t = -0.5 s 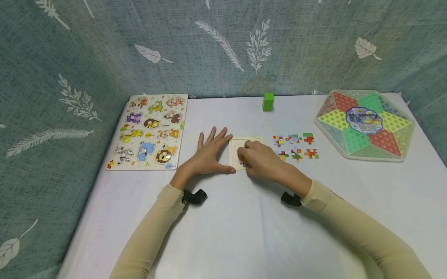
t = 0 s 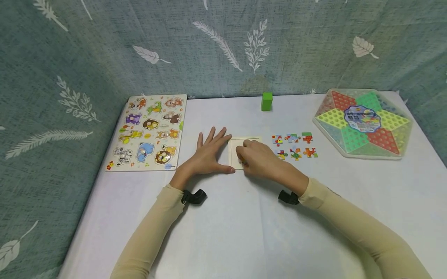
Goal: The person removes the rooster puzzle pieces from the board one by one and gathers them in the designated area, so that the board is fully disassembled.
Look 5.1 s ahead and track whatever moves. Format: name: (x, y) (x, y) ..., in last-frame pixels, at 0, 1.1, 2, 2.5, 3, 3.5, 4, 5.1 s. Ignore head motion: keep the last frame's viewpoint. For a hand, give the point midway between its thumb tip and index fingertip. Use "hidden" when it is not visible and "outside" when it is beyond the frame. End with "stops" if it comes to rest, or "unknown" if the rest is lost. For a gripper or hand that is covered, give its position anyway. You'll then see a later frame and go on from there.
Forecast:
yellow and purple jigsaw piece: (242, 162) (272, 160) (299, 165) (298, 170) (298, 169) hidden hidden hidden
right hand: (240, 162) (263, 163) (288, 168) (290, 173) (288, 171) (271, 164) (255, 160) (248, 161)

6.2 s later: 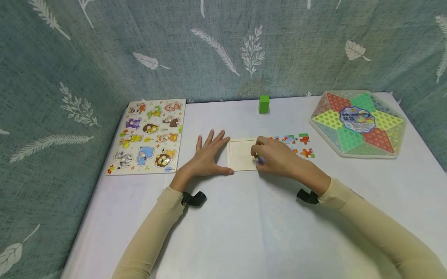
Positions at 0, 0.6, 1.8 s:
green and purple corner jigsaw piece: (259, 159) (284, 158) hidden
right hand: (251, 160) (274, 160) unknown

